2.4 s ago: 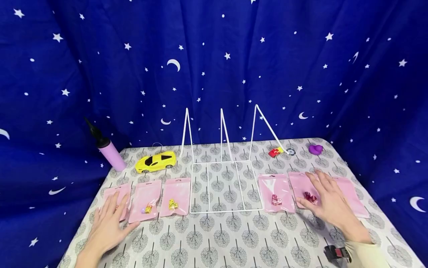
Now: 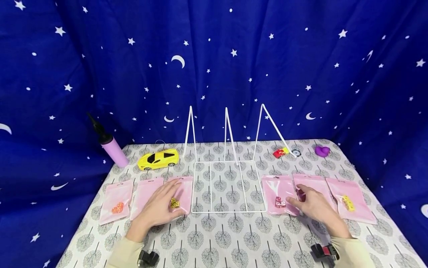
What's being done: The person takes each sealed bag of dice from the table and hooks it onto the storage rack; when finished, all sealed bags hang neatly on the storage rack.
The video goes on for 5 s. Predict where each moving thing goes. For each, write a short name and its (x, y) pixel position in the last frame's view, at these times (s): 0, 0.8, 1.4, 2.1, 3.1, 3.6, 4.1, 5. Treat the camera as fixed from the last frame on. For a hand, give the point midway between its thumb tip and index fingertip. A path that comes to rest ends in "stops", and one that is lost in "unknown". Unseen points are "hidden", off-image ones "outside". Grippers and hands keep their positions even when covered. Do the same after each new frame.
left hand: (190, 196) (199, 196) (202, 197) unknown
right hand: (299, 192) (295, 191) (294, 192) (293, 192) (294, 190) (295, 190) (297, 191) (305, 199)

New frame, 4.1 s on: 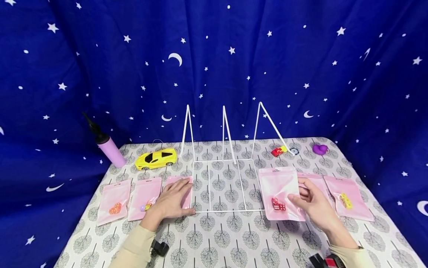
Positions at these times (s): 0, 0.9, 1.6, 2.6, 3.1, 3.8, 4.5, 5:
pink sealed bag of red dice: (281, 194) (284, 197) (290, 196) (294, 183) (292, 180) (282, 164) (278, 152) (274, 146)
right hand: (296, 190) (304, 197) (313, 199) (314, 184) (311, 180) (299, 165) (294, 152) (290, 146)

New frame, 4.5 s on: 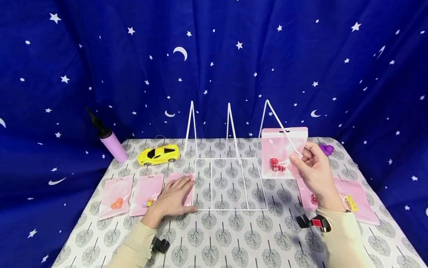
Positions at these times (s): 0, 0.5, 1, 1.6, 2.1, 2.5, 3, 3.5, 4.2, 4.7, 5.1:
pink sealed bag of red dice: (284, 153) (280, 146) (275, 137) (271, 131) (269, 130) (268, 129) (269, 129) stops
right hand: (300, 153) (297, 146) (291, 138) (285, 133) (284, 132) (283, 136) (285, 146) (291, 154) (307, 165) (317, 172) (323, 176)

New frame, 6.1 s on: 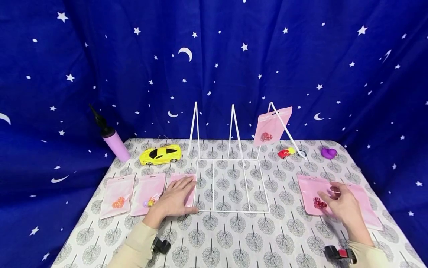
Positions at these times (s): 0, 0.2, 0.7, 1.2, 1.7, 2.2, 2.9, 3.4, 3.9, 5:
pink sealed bag of red dice: (317, 196) (317, 196) (318, 195) (317, 196) (318, 195) (319, 195) (319, 196) (325, 192) (326, 192) (340, 222)
right hand: (332, 187) (332, 189) (329, 192) (330, 193) (332, 193) (334, 192) (332, 191) (329, 190) (330, 188) (332, 203)

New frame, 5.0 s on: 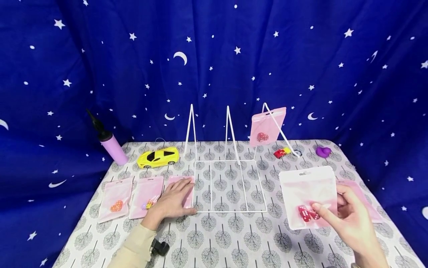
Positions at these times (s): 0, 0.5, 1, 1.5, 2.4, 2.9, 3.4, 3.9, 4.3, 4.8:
pink sealed bag of red dice: (309, 198) (309, 193) (307, 187) (302, 185) (294, 168) (284, 154) (277, 145) (274, 138) (272, 134) (271, 133)
right hand: (325, 199) (325, 193) (323, 187) (319, 185) (308, 167) (299, 155) (290, 146) (287, 140) (285, 137) (280, 135)

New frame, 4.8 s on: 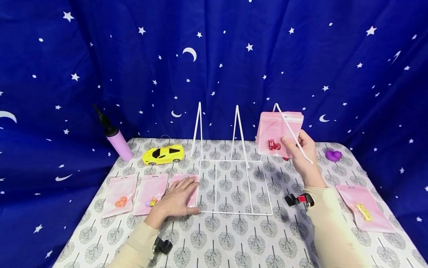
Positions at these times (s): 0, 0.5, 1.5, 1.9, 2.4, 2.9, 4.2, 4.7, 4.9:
right hand: (291, 137) (290, 140) (293, 152) (304, 158) (329, 170) (345, 180) (373, 199) (377, 203) (378, 205)

